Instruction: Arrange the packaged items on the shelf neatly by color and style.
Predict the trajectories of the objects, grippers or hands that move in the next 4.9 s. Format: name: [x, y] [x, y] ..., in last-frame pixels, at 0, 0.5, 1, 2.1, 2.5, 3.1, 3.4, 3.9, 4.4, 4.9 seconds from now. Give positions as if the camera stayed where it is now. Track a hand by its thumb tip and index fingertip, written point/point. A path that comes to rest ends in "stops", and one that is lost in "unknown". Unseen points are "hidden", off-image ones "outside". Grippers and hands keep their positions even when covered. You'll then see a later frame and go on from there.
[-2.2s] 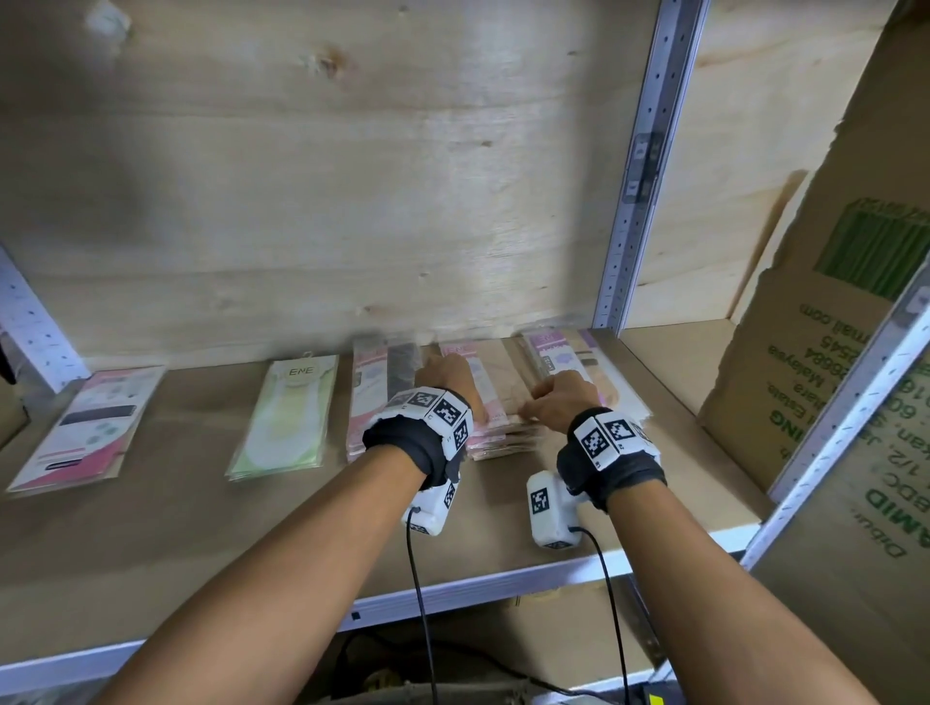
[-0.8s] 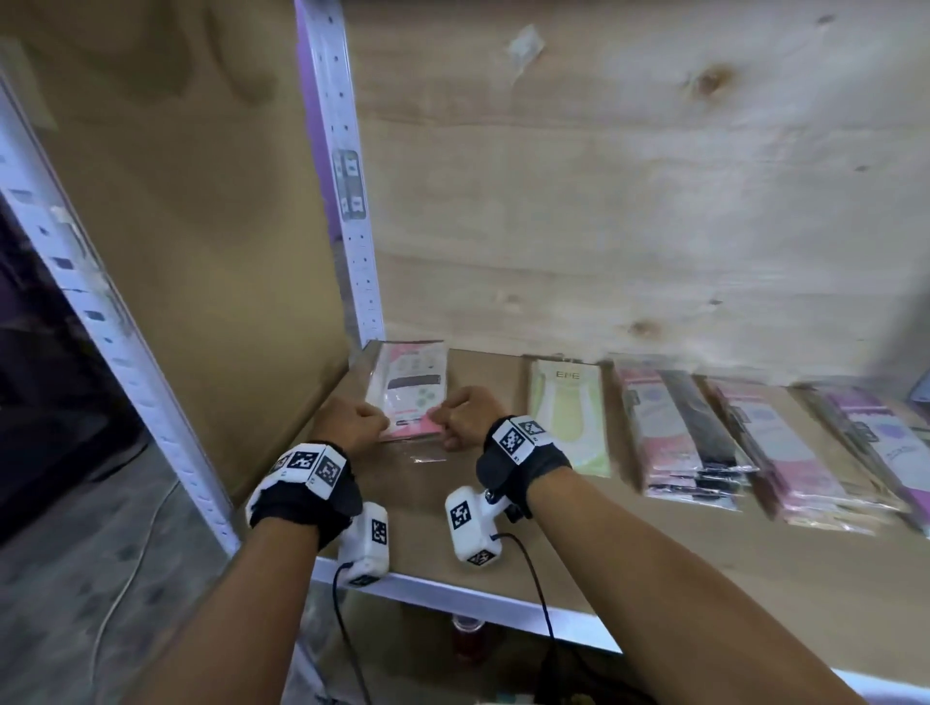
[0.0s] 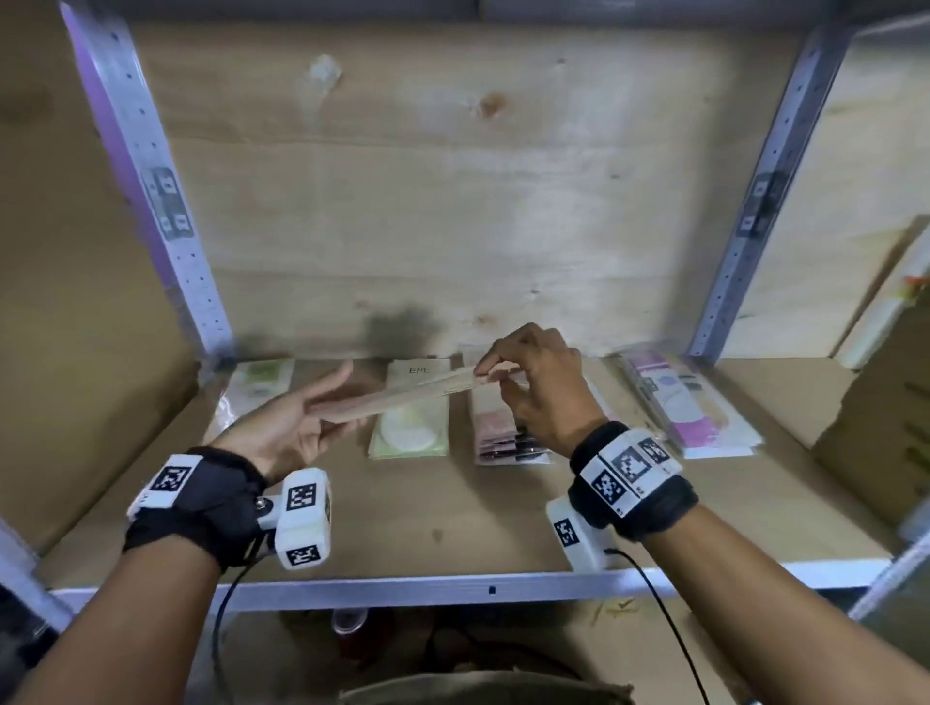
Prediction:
pink and beige ENE stocking packet: [407, 394] [476, 410] [470, 453] [472, 431] [517, 386] [600, 380] [595, 393] stops
left hand: [347, 366]/[370, 387] [455, 430]/[455, 396] [383, 364]/[390, 376] [339, 338]/[401, 356] [513, 428]/[510, 406] [598, 396]/[576, 391] [585, 410]/[567, 399] [577, 375]/[562, 378] [373, 404]/[373, 412] [246, 425]/[233, 426]
right hand: [507, 384]/[476, 374] [508, 425]/[513, 400] [511, 425]/[498, 410] [524, 413]/[515, 399] [558, 388]/[563, 381] [648, 411]/[645, 385] [637, 420]/[637, 396] [638, 385]/[634, 379] [515, 401]/[514, 401] [324, 428]/[317, 422]

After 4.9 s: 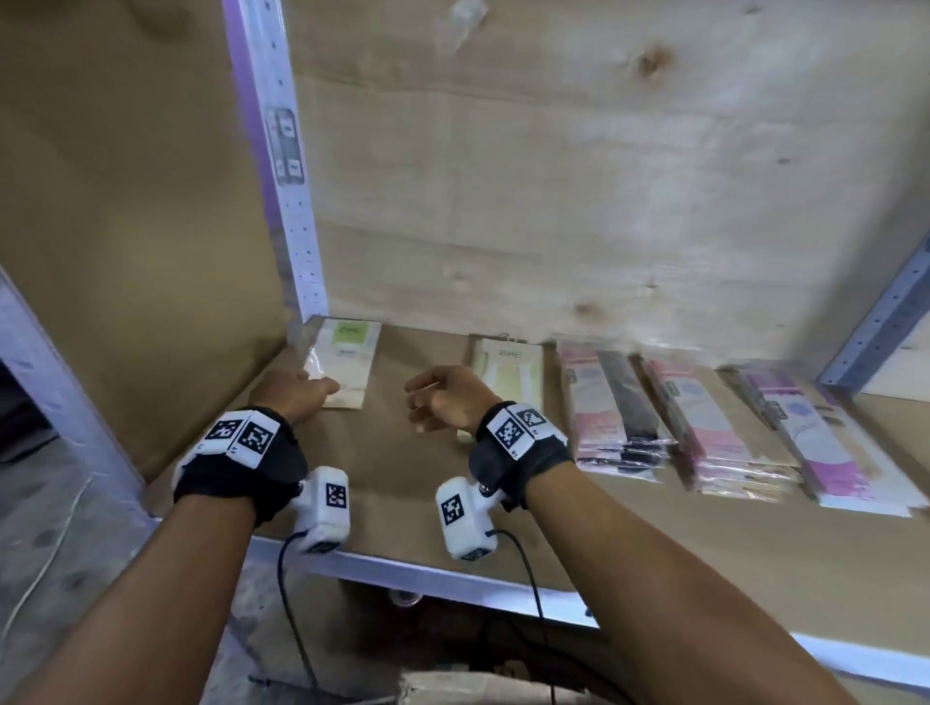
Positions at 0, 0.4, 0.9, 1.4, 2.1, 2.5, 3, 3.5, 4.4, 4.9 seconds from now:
green ENE packet with beige liner socks: [343, 362] [342, 363] [370, 382] [438, 378] [542, 411] [546, 435] [541, 452] [560, 379] [548, 383] [516, 362]
left hand: [336, 386]/[321, 384] [333, 399]/[316, 395] [354, 413]/[349, 421] [429, 344]/[428, 375] [526, 406]/[533, 393] [486, 330]/[485, 352] [472, 328]/[464, 368] [532, 362]/[528, 402] [510, 364]/[514, 409] [492, 396]/[483, 380]
right hand: [413, 402]/[405, 394] [383, 394]/[380, 387] [391, 402]/[398, 406] [478, 395]/[474, 384] [606, 410]/[602, 413] [614, 435]/[611, 443] [611, 449]/[607, 453] [611, 403]/[614, 415] [600, 395]/[605, 414] [541, 390]/[558, 379]

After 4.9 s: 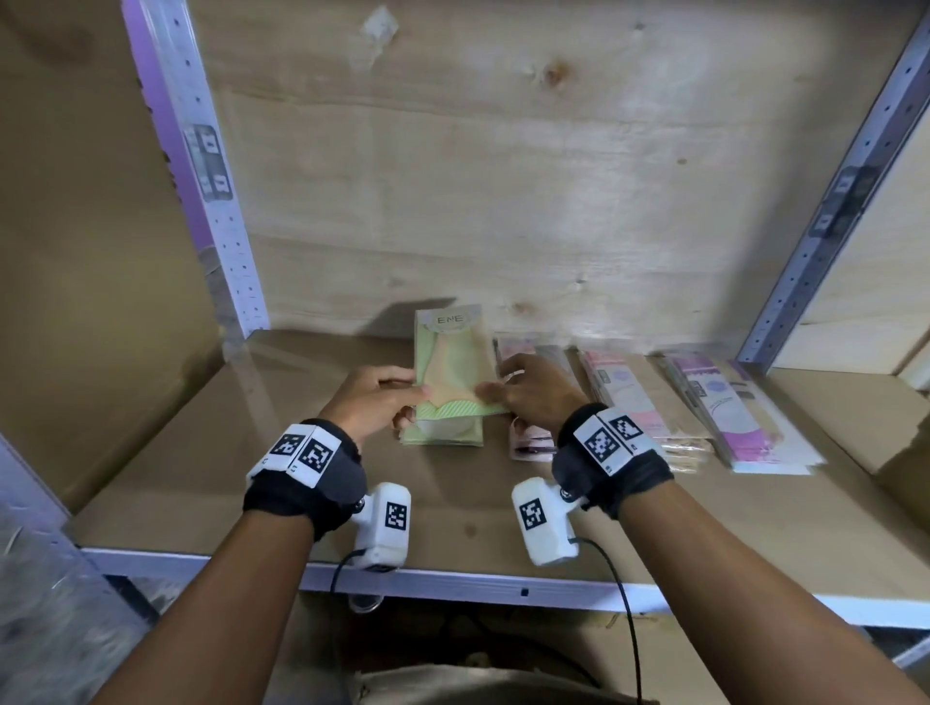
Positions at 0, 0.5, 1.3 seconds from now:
green ENE packet with beige liner socks: [455, 362] [443, 376] [443, 386]
left hand: [430, 395]/[422, 381] [413, 417]/[402, 396] [422, 424]/[406, 398]
right hand: [474, 386]/[492, 375] [454, 400]/[477, 390] [460, 416]/[475, 395]

